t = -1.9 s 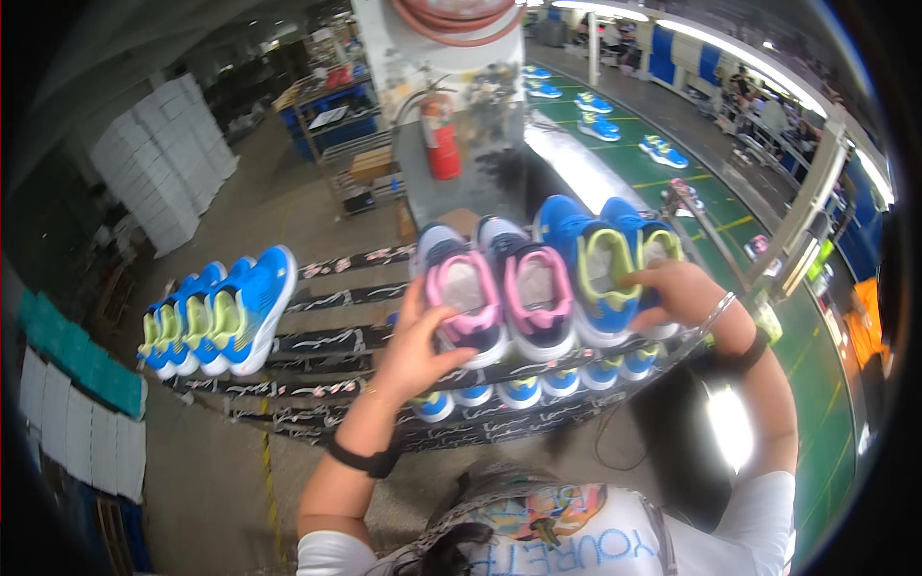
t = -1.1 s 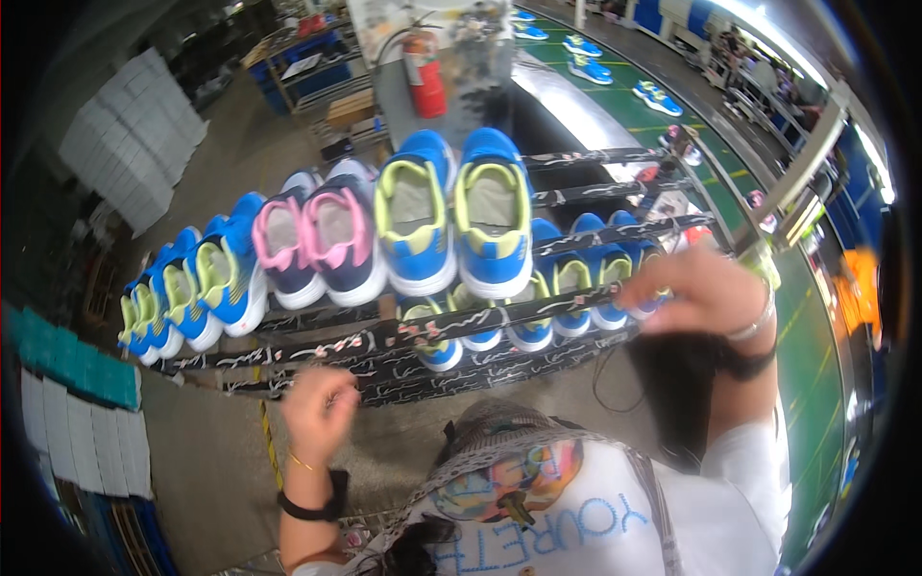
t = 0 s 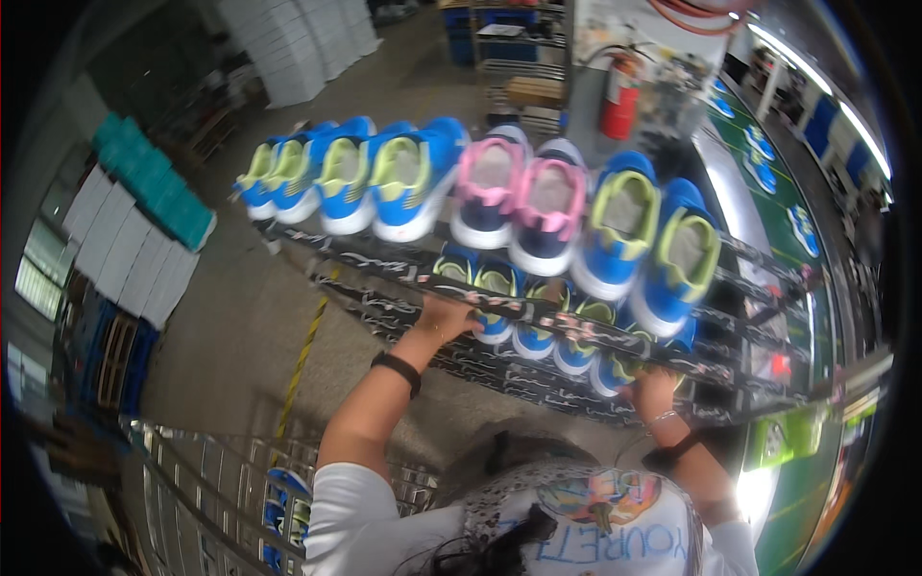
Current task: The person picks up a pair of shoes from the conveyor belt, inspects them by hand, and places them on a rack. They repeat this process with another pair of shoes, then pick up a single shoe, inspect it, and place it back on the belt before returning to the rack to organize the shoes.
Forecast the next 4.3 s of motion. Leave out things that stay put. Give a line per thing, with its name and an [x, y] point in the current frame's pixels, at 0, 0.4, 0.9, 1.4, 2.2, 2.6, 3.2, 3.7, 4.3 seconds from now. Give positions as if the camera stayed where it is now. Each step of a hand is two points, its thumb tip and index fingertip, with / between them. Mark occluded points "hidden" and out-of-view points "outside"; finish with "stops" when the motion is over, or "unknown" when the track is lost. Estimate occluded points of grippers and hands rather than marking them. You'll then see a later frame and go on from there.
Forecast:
row of blue and lime sneakers: [555, 324] [421, 287] [421, 292] [421, 292] hidden hidden hidden hidden hidden
left hand: [478, 331]/[476, 299] [366, 290]/[349, 281] [399, 312]/[413, 316] [372, 332]/[387, 337] [459, 324]/[462, 336] [472, 344]/[469, 353] [590, 423]/[586, 428] [785, 477]/[788, 474] [821, 401]/[831, 389]
right hand: [616, 392]/[629, 375] [470, 333]/[476, 312] [671, 379]/[660, 362] [701, 326]/[699, 333] [649, 461]/[648, 464] [604, 540]/[594, 545] [695, 556]/[688, 557] [717, 571]/outside [711, 572]/outside

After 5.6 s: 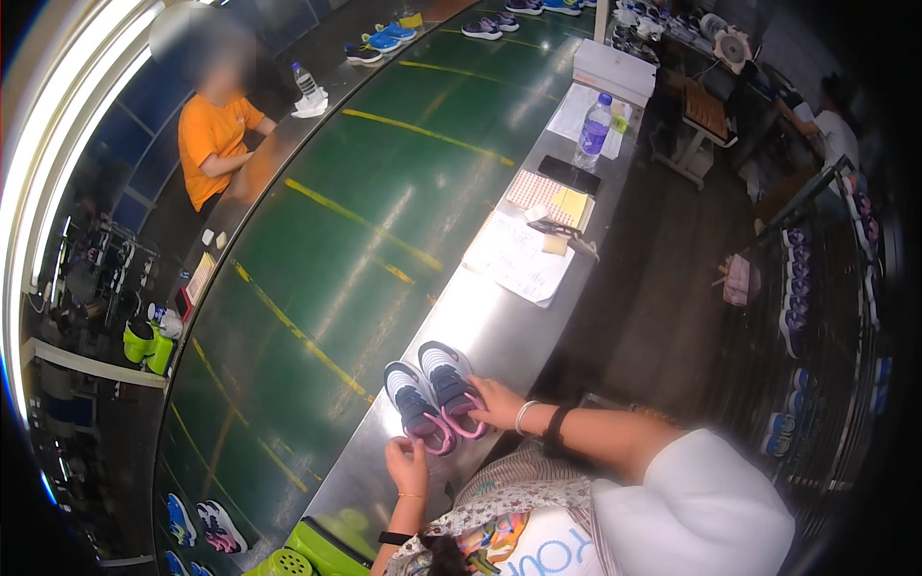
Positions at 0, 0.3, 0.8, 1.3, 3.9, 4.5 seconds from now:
navy, white and pink sneaker: [416, 408] [417, 406] [378, 408] [343, 420] hidden hidden
navy, white and pink sneaker: [452, 389] [463, 379] [440, 358] [405, 365] [487, 343] [487, 343]
left hand: [427, 445]/[410, 436] [418, 436]/[409, 419] [373, 436]/[382, 412] [322, 473]/[322, 431] unknown
right hand: [472, 415]/[469, 376] [483, 393]/[473, 371] [460, 377]/[440, 370] [449, 373]/[415, 362] [557, 202]/[558, 199] [554, 195]/[556, 196]

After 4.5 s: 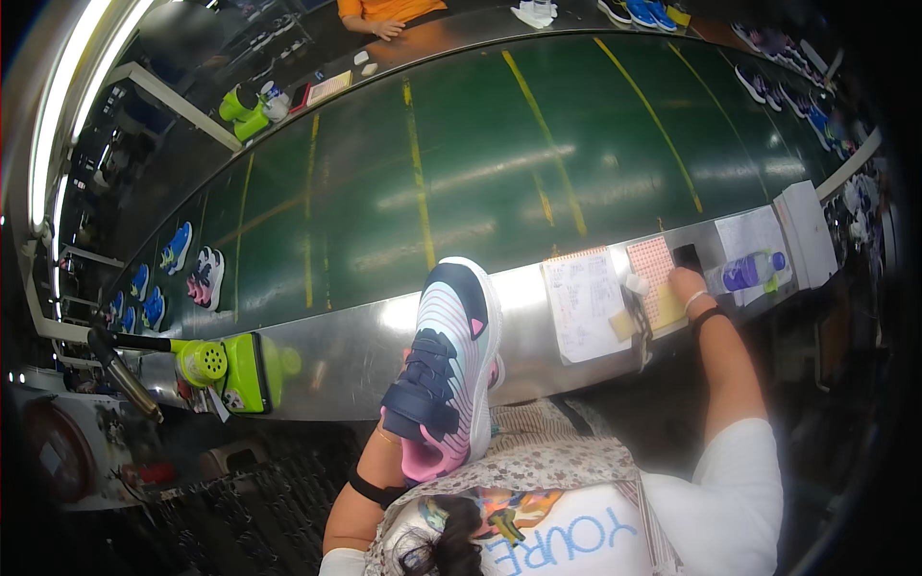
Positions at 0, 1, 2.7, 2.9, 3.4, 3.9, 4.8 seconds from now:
navy, white and pink sneaker: hidden hidden hidden [360, 362] [356, 354] [382, 339] [418, 341]
navy, white and pink sneaker: [496, 370] [496, 370] [496, 370] [471, 334] [462, 308] [445, 310] [449, 326]
right hand: [672, 280]/[673, 282] [666, 285]/[668, 285] [509, 341]/[501, 310] [488, 355]/[486, 316] [483, 321]/[467, 303] [487, 354]/[473, 289] [481, 353]/[479, 334]

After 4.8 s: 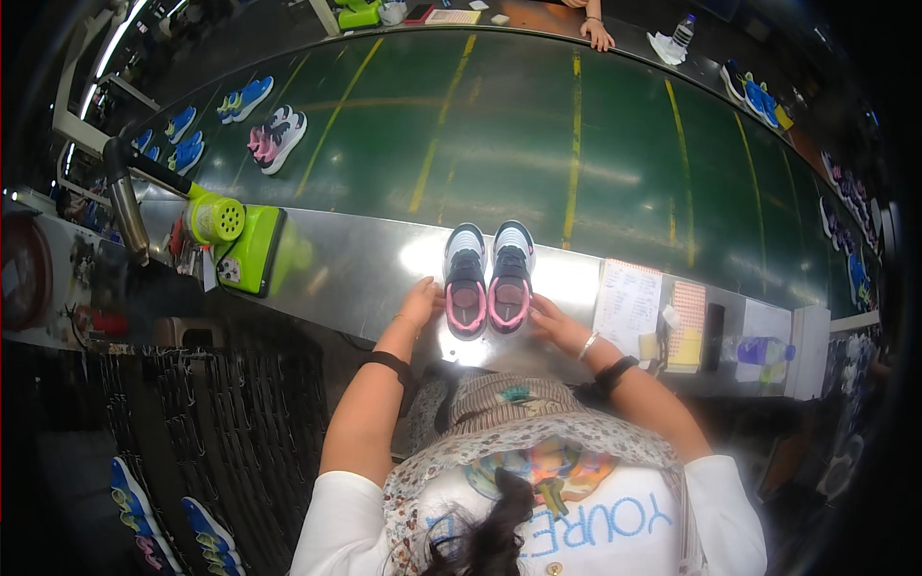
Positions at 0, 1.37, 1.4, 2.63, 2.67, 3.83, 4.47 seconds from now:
navy, white and pink sneaker: [465, 279] [101, 465] [107, 468] [98, 400] [98, 400] hidden hidden
navy, white and pink sneaker: [510, 276] [103, 438] [107, 440] [100, 383] [100, 383] hidden hidden
navy, white and pink sneaker: [268, 135] [268, 135] [268, 135] [268, 135] [268, 135] [412, 228] [424, 265]
navy, white and pink sneaker: [284, 141] [284, 141] [284, 141] [284, 141] [284, 141] [439, 241] [463, 270]
left hand: [431, 285]/[434, 280] [130, 444]/[123, 445] [130, 444]/[120, 445] [351, 228]/[341, 202] [344, 217]/[333, 190] [433, 313]/[439, 295] [404, 286]/[402, 264]
right hand: [533, 313]/[530, 296] [419, 289]/[424, 287] [420, 289]/[424, 288] [476, 306]/[499, 286] [475, 309]/[498, 287] [477, 291]/[497, 269] [467, 308]/[497, 276]

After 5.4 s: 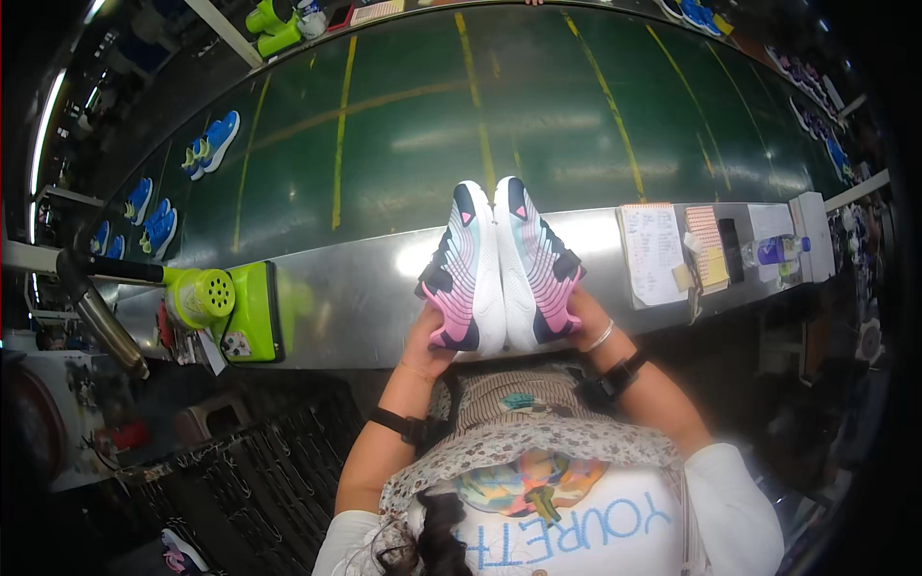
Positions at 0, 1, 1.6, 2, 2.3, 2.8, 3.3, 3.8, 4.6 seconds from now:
navy, white and pink sneaker: [467, 271] [476, 249] [464, 241] [467, 248] [485, 277] [463, 272] [466, 259] [464, 255] [474, 263]
navy, white and pink sneaker: [533, 264] [533, 245] [531, 235] [534, 243] [526, 271] [538, 262] [530, 252] [529, 247] [522, 256]
left hand: [446, 309]/[453, 283] [471, 275]/[453, 240] [472, 314]/[436, 249] [466, 310]/[447, 259] [466, 308]/[461, 278] [440, 266]/[453, 261] [448, 253]/[471, 243] [438, 259]/[467, 253] [442, 290]/[442, 273]
right hand: [551, 292]/[536, 275] [552, 261]/[555, 225] [548, 298]/[558, 235] [552, 299]/[555, 249] [549, 298]/[547, 267] [556, 248]/[544, 244] [552, 236]/[519, 238] [559, 241]/[519, 242] [558, 279]/[556, 270]

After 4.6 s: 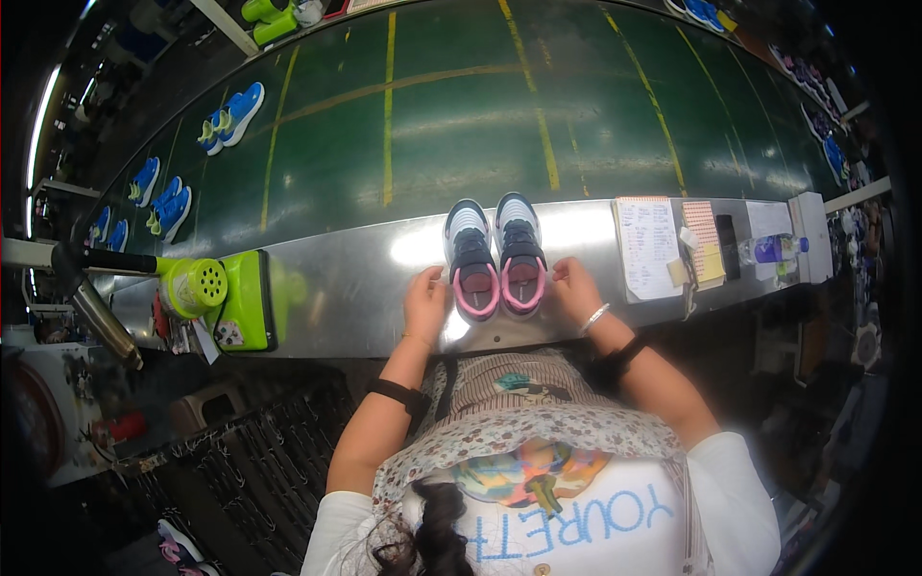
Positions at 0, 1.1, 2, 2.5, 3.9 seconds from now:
navy, white and pink sneaker: [471, 259] [494, 325] [534, 155] [607, 80] [607, 80]
navy, white and pink sneaker: [520, 253] [494, 246] [579, 139] [638, 81] [638, 81]
left hand: [438, 286]/[439, 268] [398, 260]/[418, 248] [379, 281]/[389, 276] [401, 288]/[407, 288] [385, 309]/[381, 291]
right hand: [556, 277]/[554, 268] [578, 255]/[523, 257] [572, 176]/[573, 148] [574, 292]/[575, 288] [482, 278]/[498, 277]

